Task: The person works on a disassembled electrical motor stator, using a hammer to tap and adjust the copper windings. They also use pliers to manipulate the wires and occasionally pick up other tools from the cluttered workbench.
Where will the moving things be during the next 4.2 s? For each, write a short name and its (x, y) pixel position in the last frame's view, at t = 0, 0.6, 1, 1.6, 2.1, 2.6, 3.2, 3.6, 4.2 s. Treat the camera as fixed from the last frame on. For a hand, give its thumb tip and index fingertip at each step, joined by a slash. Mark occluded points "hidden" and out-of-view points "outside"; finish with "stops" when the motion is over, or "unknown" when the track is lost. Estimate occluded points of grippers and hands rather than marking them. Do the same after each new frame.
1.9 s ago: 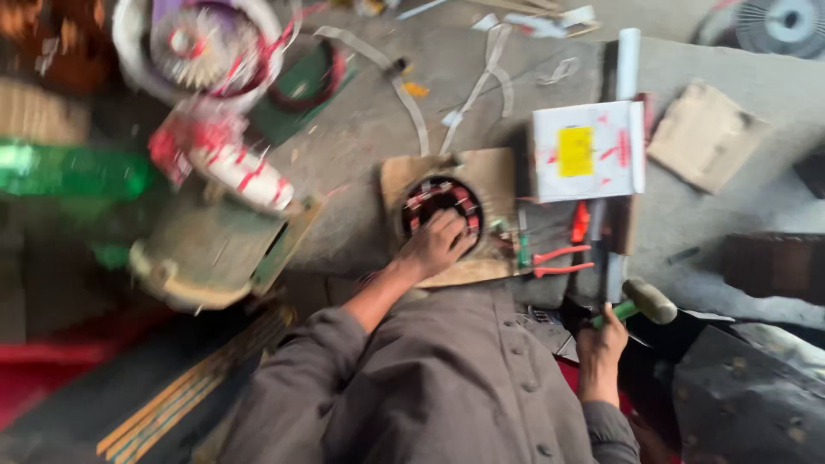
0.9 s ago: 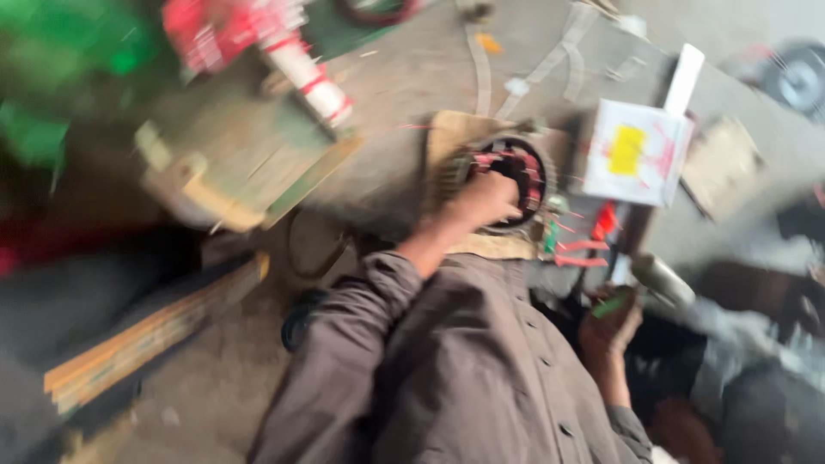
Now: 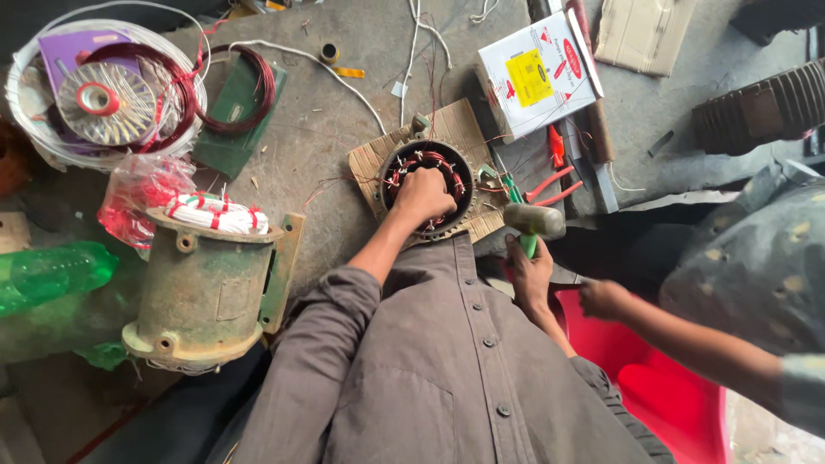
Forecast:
mallet with green handle: (532, 227) (487, 228) (489, 215) hidden hidden hidden (477, 220) (477, 220) hidden
left hand: (447, 204)/(439, 198) (444, 207)/(441, 193) (451, 209)/(438, 194) (440, 206)/(452, 179) (418, 197)/(429, 180) (425, 198)/(417, 184) (416, 201)/(402, 195) (412, 198)/(406, 195) (434, 211)/(431, 199)
right hand: (511, 239)/(512, 243) (477, 224)/(474, 243) (462, 214)/(469, 218) (462, 194)/(465, 186) (432, 216)/(428, 196) (428, 182)/(427, 180) (430, 198)/(427, 197) (426, 192)/(426, 193) (493, 202)/(498, 205)

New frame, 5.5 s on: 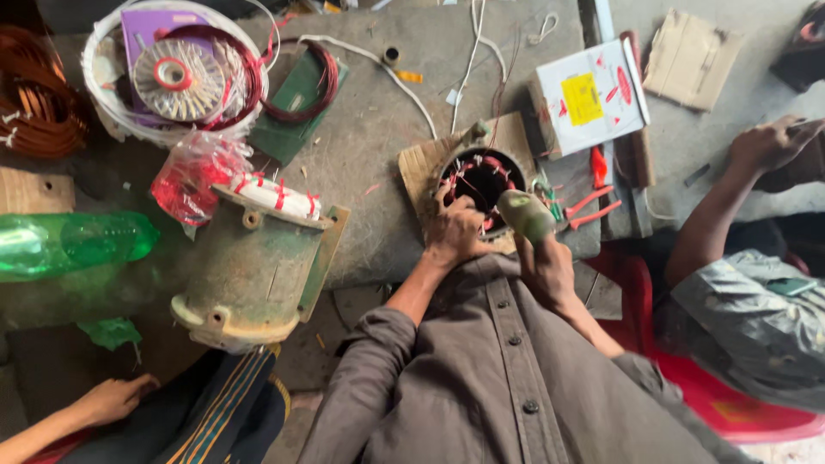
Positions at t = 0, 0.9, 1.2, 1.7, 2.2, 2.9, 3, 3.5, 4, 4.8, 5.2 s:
mallet with green handle: (526, 220) (515, 198) (488, 164) (486, 164) (494, 169) (494, 194) (490, 181) (481, 186) (511, 152) (566, 240) (572, 249)
left hand: (494, 243)/(479, 223) (486, 248)/(474, 203) (480, 253)/(468, 211) (478, 244)/(472, 211) (478, 246)/(469, 212) (475, 246)/(463, 208) (473, 245)/(463, 207) (471, 246)/(462, 211) (474, 248)/(455, 208) (469, 219)/(441, 217) (502, 210)/(487, 189)
right hand: (518, 235)/(526, 226) (517, 222)/(523, 204) (502, 186)/(518, 170) (496, 180)/(519, 174) (506, 179)/(520, 186) (506, 206)/(517, 197) (507, 203)/(516, 192) (507, 194)/(502, 164) (509, 174)/(518, 175) (554, 253)/(547, 265) (558, 261)/(550, 274)

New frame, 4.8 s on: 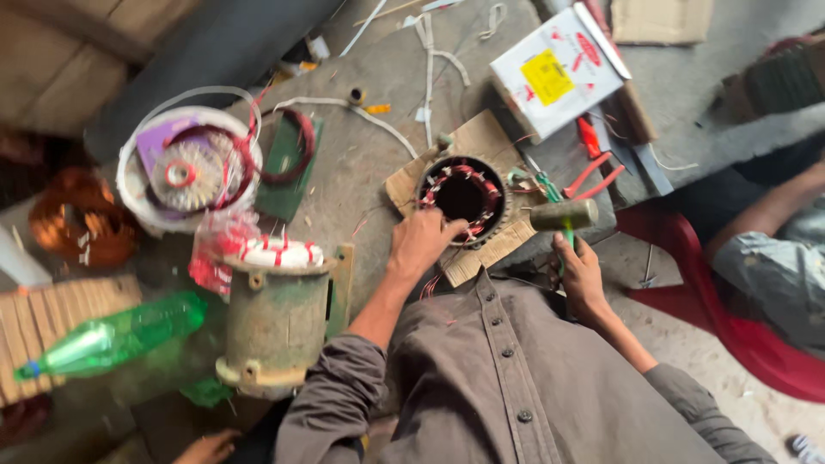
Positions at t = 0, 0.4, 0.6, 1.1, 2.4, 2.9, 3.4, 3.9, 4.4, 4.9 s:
mallet with green handle: (565, 220) (574, 228) (573, 229) (625, 213) (521, 245) (464, 242) (502, 235) (502, 243) (476, 232) (480, 209)
left hand: (463, 225)/(438, 229) (493, 208)/(475, 191) (523, 223)/(522, 214) (392, 247)/(421, 222) (458, 213)/(455, 209) (446, 219)/(460, 201) (462, 228)/(459, 228) (447, 226)/(451, 221) (441, 212)/(445, 208) (437, 227)/(446, 210)
right hand: (559, 236)/(557, 249) (566, 243)/(563, 258) (566, 244)/(562, 255) (608, 229)/(601, 233) (519, 267)/(520, 258) (475, 262)/(482, 246) (501, 257)/(505, 238) (501, 263)/(509, 260) (480, 256)/(487, 245) (478, 236)/(485, 231)

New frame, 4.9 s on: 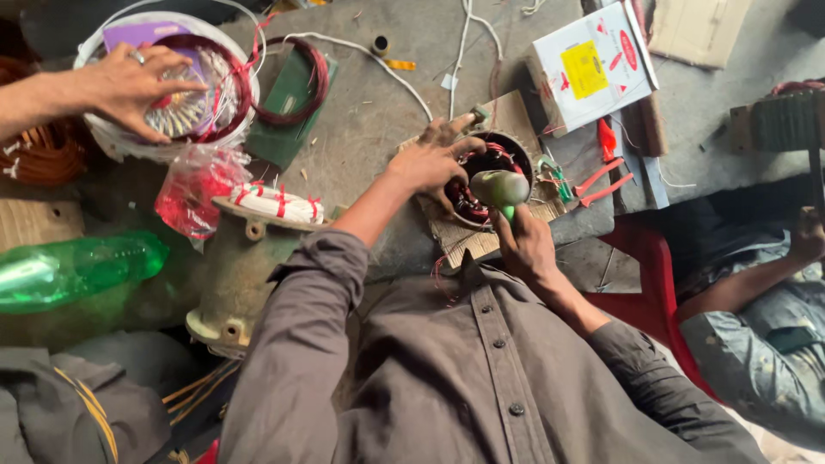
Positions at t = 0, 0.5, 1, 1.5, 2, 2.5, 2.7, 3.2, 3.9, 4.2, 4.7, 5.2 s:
mallet with green handle: (501, 192) (507, 186) (495, 185) (490, 208) (468, 214) (495, 163) (487, 174) (485, 188) (515, 161) (484, 182) (484, 175) (506, 168)
left hand: (447, 203)/(458, 188) (453, 174)/(479, 165) (425, 229)/(401, 191) (424, 242)/(420, 225) (423, 229)/(418, 217) (448, 230)/(431, 199) (454, 233)/(437, 199) (453, 229)/(441, 200) (451, 234)/(442, 202) (449, 231)/(439, 201) (442, 221)/(437, 201) (442, 224)/(437, 201)
right hand: (495, 220)/(502, 216) (496, 209)/(508, 210) (487, 208)/(504, 205) (487, 230)/(502, 222) (472, 234)/(488, 226) (497, 179)/(500, 202) (489, 180)/(495, 204) (486, 193)/(494, 214) (502, 191)/(506, 203) (489, 183)/(491, 207) (475, 185)/(478, 212) (487, 197)/(498, 222)

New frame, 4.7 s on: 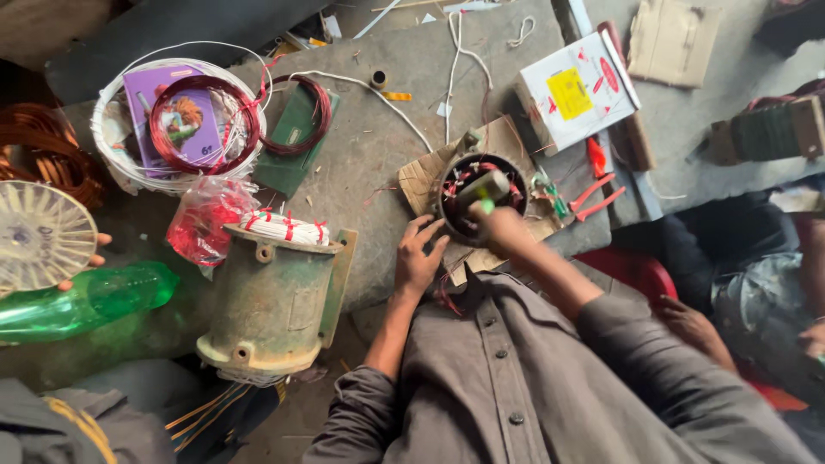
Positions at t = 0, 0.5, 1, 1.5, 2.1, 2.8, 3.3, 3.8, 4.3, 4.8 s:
mallet with green handle: (483, 193) (504, 185) (508, 192) (486, 203) (533, 227) (469, 233) (490, 204) (494, 204) (595, 215) (596, 193)
left hand: (445, 239)/(440, 220) (446, 242)/(440, 220) (444, 249)/(439, 223) (442, 239)/(438, 221) (453, 221)/(458, 226) (387, 259)/(380, 242) (420, 262)/(413, 247) (445, 245)/(432, 219) (464, 205)/(448, 194) (456, 145)/(444, 155)
right hand: (475, 204)/(480, 230) (488, 214)/(500, 238) (495, 214)/(504, 238) (482, 213)/(485, 237) (525, 248)/(524, 261) (474, 251)/(490, 243) (489, 212)/(493, 234) (492, 221)/(503, 237) (582, 231)/(574, 249) (595, 211)/(588, 227)

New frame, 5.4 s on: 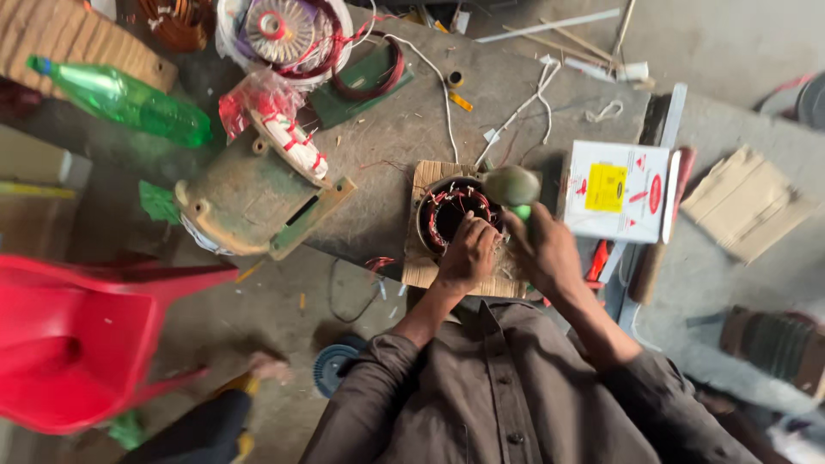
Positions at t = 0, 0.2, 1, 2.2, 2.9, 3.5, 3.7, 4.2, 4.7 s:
mallet with green handle: (513, 191) (514, 152) (550, 228) (530, 243) (526, 258) (544, 260) (508, 206) (491, 200) (477, 178)
left hand: (500, 236)/(497, 232) (480, 226)/(466, 199) (446, 191)/(447, 192) (443, 197)/(443, 197) (449, 194)/(450, 189) (446, 206)/(447, 194) (449, 204)/(444, 192) (454, 201)/(452, 203) (455, 198)/(434, 183)
right hand: (508, 214)/(521, 214) (510, 178)/(512, 191) (543, 246)/(543, 267) (521, 264)/(528, 278) (518, 279)/(523, 293) (530, 281)/(524, 298) (504, 232)/(502, 251) (487, 220)/(497, 234) (471, 200)/(487, 215)

